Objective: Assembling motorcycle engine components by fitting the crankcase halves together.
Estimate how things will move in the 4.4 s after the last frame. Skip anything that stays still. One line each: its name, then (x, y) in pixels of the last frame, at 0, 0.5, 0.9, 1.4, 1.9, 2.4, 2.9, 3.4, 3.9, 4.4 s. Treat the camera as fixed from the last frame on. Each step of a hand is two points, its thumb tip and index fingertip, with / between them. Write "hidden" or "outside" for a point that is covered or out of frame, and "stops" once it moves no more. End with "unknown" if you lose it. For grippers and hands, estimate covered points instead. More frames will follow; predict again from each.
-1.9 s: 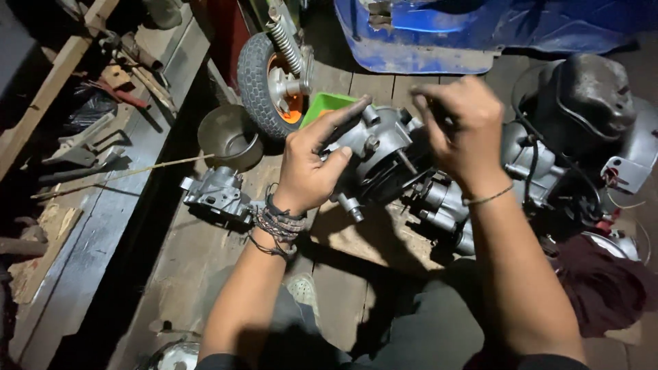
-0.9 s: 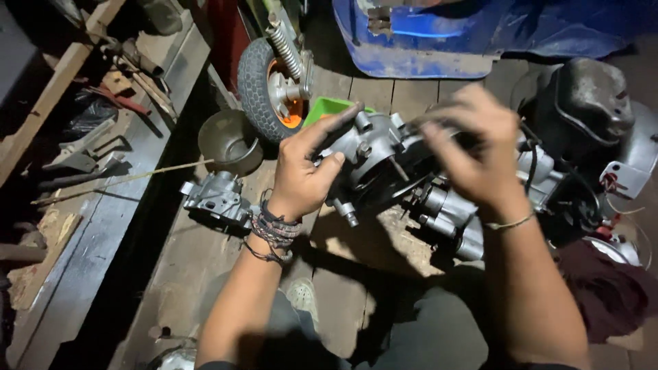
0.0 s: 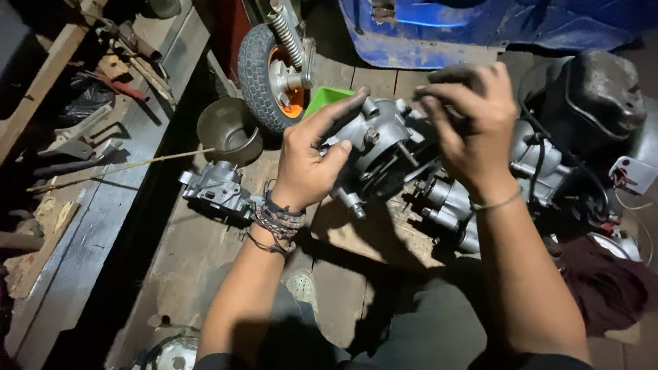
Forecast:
silver engine crankcase assembly with crankshaft: (385, 149) (388, 152) (386, 154) (387, 152) (388, 150) (389, 153) (396, 156) (400, 154) (393, 155) (401, 155)
left hand: (350, 139)/(360, 96) (352, 137)/(366, 96) (352, 139)/(363, 100) (353, 137)/(360, 97) (353, 137)/(363, 99) (356, 139)/(364, 99) (363, 141)/(376, 105) (367, 144)/(374, 104) (358, 141)/(370, 103) (368, 146)/(378, 108)
right hand: (423, 96)/(426, 89) (436, 103)/(432, 104) (410, 113)/(406, 111) (440, 88)/(434, 83) (415, 108)/(408, 108) (445, 93)/(440, 97) (418, 109)/(415, 108) (465, 89)/(447, 105) (421, 102)/(413, 102) (466, 89)/(451, 96)

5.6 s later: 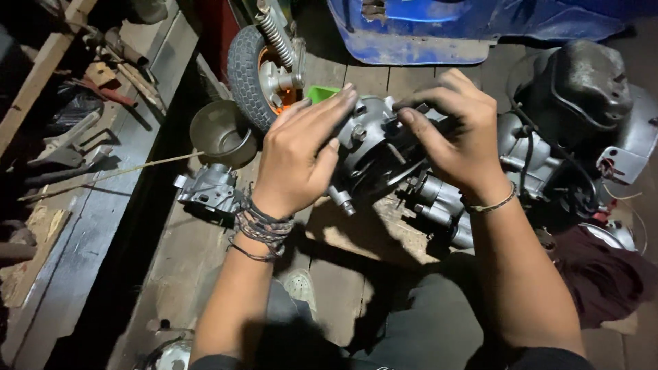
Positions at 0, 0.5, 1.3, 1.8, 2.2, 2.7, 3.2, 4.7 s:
left hand: (336, 138)/(352, 97) (327, 145)/(353, 97) (319, 140)/(344, 95) (324, 141)/(351, 97) (325, 139)/(353, 97) (330, 145)/(358, 106) (328, 143)/(355, 104) (351, 136)/(360, 106)
right hand: (400, 107)/(404, 106) (392, 107)/(394, 102) (405, 99)/(408, 87) (384, 91)/(394, 83) (424, 82)/(420, 78) (401, 94)/(403, 86) (415, 99)/(405, 99) (438, 77)/(429, 80)

